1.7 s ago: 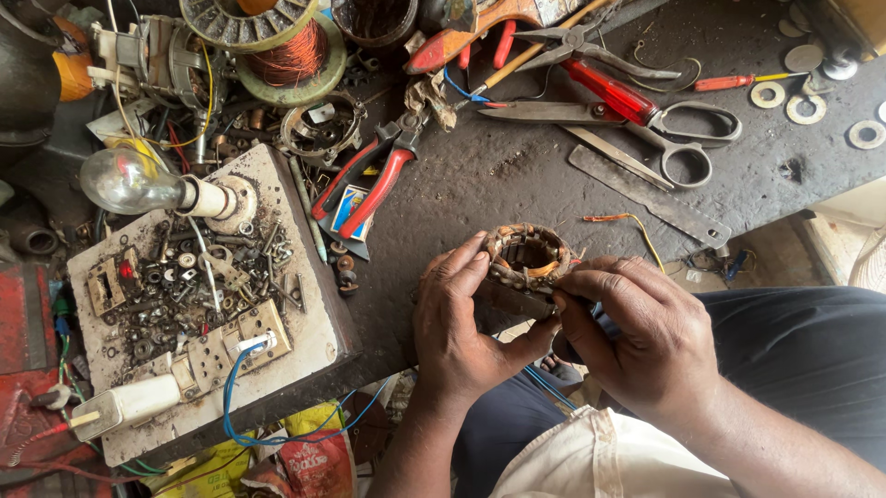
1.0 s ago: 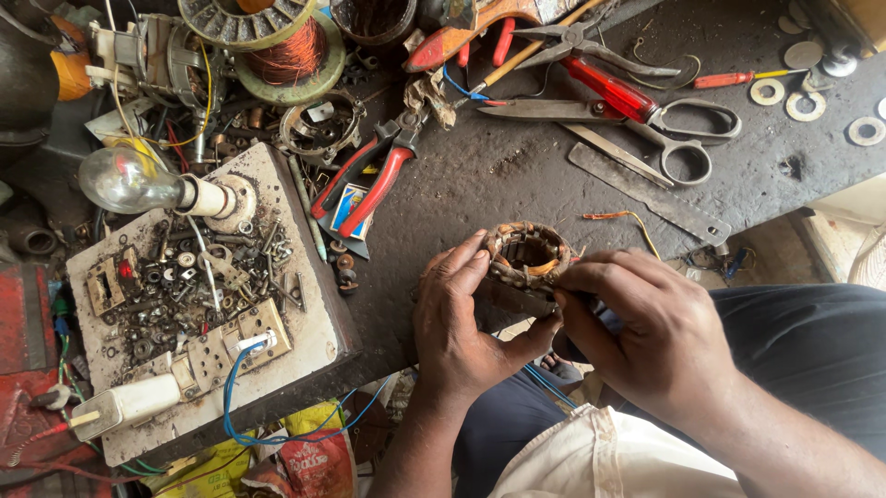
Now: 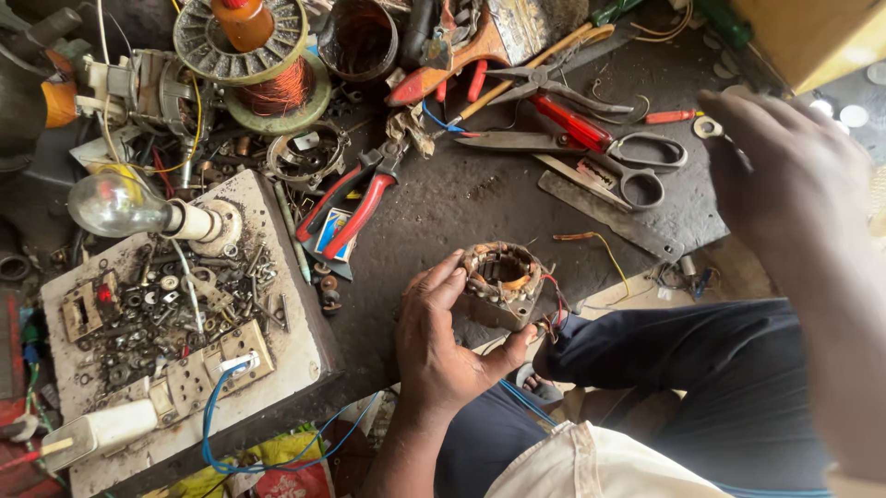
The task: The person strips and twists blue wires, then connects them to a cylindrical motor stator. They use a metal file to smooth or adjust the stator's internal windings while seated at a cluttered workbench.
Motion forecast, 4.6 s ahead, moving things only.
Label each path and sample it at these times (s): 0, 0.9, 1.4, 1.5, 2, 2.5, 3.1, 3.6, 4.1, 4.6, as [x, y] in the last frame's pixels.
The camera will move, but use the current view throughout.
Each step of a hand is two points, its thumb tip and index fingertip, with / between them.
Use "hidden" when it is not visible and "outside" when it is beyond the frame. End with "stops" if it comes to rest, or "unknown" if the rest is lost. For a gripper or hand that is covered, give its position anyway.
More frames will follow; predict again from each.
small red and yellow screwdriver: [681, 116] [562, 308] [556, 293] [554, 294] [554, 290] [551, 290] [555, 290] [552, 289] [578, 288] hidden
right hand: [715, 137]/[708, 110] [568, 364]/[574, 344] [550, 349]/[562, 331] [548, 351]/[559, 333] [545, 352]/[557, 330] [545, 351]/[555, 331] [547, 343]/[563, 331] [546, 340]/[559, 328] [573, 343]/[588, 327] [550, 315]/[550, 285]

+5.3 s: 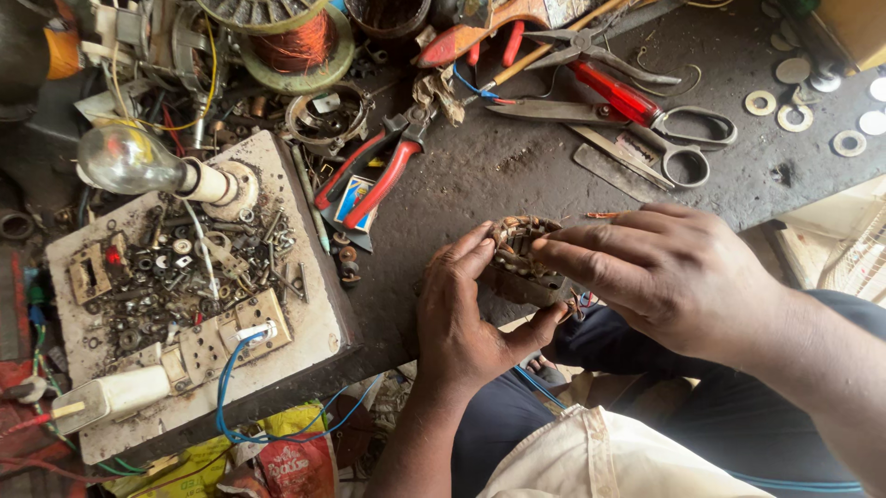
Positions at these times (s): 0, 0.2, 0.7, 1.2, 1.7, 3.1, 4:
small red and yellow screwdriver: hidden hidden hidden [660, 229] hidden [617, 250] [667, 310]
right hand: [582, 283]/[543, 240] [585, 278]/[532, 233] [571, 279]/[559, 237] [606, 253]/[599, 225] [587, 306]/[576, 272] [591, 269]/[587, 256] [613, 309]/[616, 292]

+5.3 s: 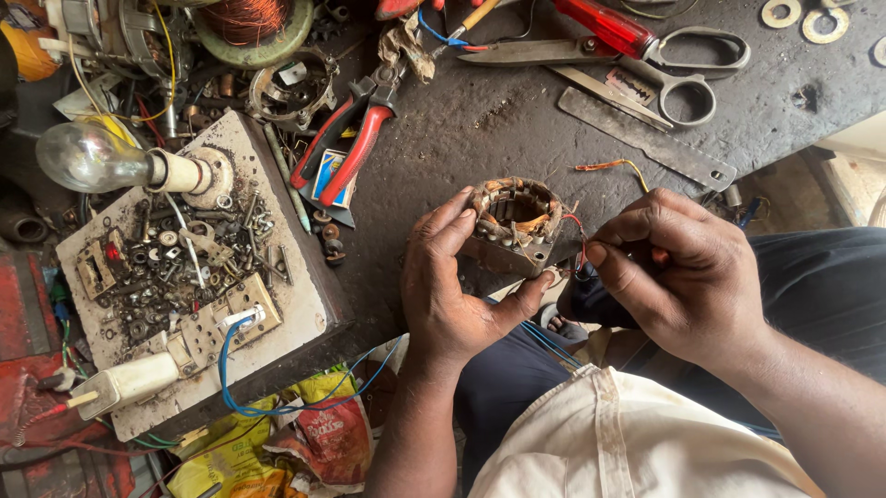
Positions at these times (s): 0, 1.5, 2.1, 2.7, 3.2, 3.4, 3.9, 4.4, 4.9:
cylindrical motor stator with lead wires: [514, 224] [492, 225] [490, 232] [491, 230] [500, 227] [501, 230] stops
small red and yellow screwdriver: [659, 256] outside outside stops
flat metal file blade: [645, 138] [645, 138] [629, 146] [833, 126] [701, 229] [623, 237] [582, 242] [550, 232] [564, 203]
left hand: [550, 271]/[469, 213] [522, 271]/[445, 221] [516, 271]/[434, 214] [517, 271]/[439, 211] [514, 270]/[442, 205] [516, 273]/[442, 211] stops
right hand: [594, 256]/[602, 247] [671, 3]/outside [672, 192]/[685, 150] [754, 214]/[761, 196] [663, 281]/[656, 257] [598, 295]/[604, 269] [561, 277]/[593, 252] [565, 270]/[582, 231] [568, 257]/[604, 237]

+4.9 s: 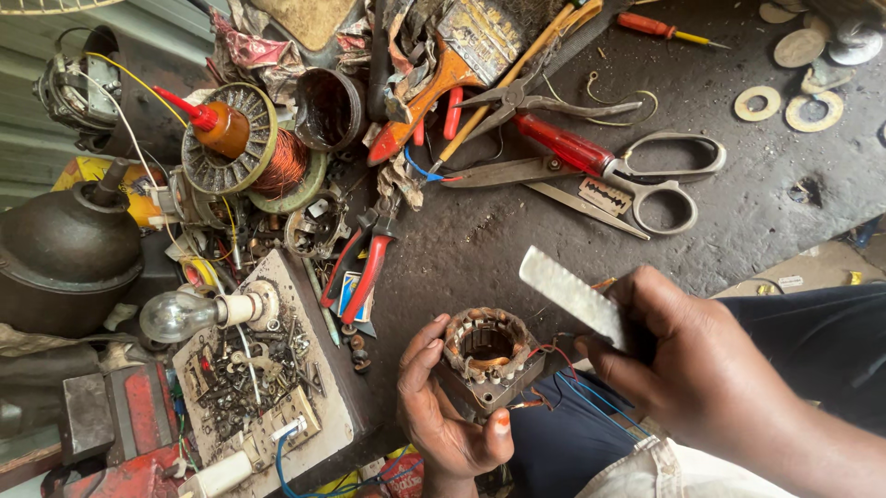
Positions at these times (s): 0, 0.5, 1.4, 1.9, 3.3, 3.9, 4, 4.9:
flat metal file blade: [577, 297] [521, 253] [561, 348] [578, 331] [593, 266] [578, 252] [572, 253] [573, 259]
right hand: [585, 357]/[628, 332] [561, 311]/[584, 262] [581, 395]/[612, 360] [581, 387]/[589, 360] [603, 331]/[617, 301] [593, 319]/[611, 288] [592, 314]/[611, 284] [588, 319]/[609, 292]

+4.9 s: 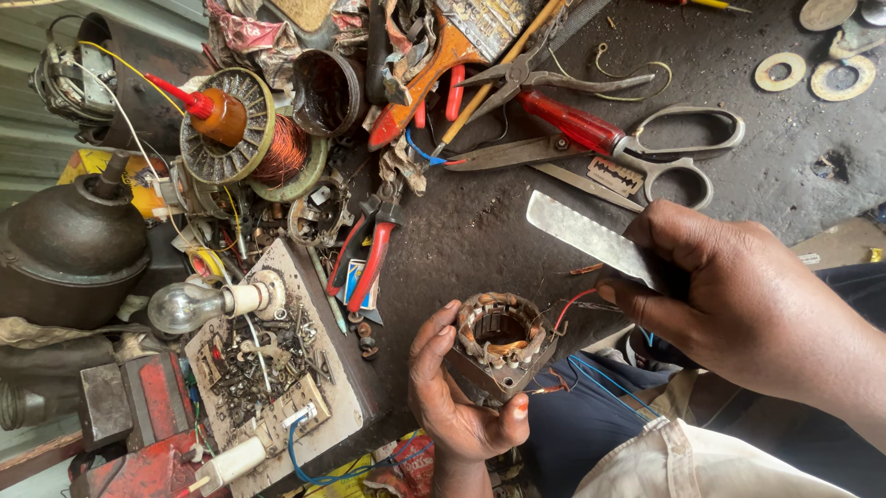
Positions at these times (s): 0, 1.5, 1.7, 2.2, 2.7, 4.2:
flat metal file blade: [591, 238] [584, 364] [570, 348] [569, 353] [561, 352] [555, 340]
left hand: [520, 396]/[442, 326] [550, 385]/[461, 323] [550, 385]/[460, 323] [552, 386]/[463, 321] stops
right hand: [610, 300]/[631, 271] [587, 368]/[598, 361] [578, 360]/[584, 348] [573, 364]/[576, 350] [573, 367]/[568, 352] [573, 364]/[567, 344]

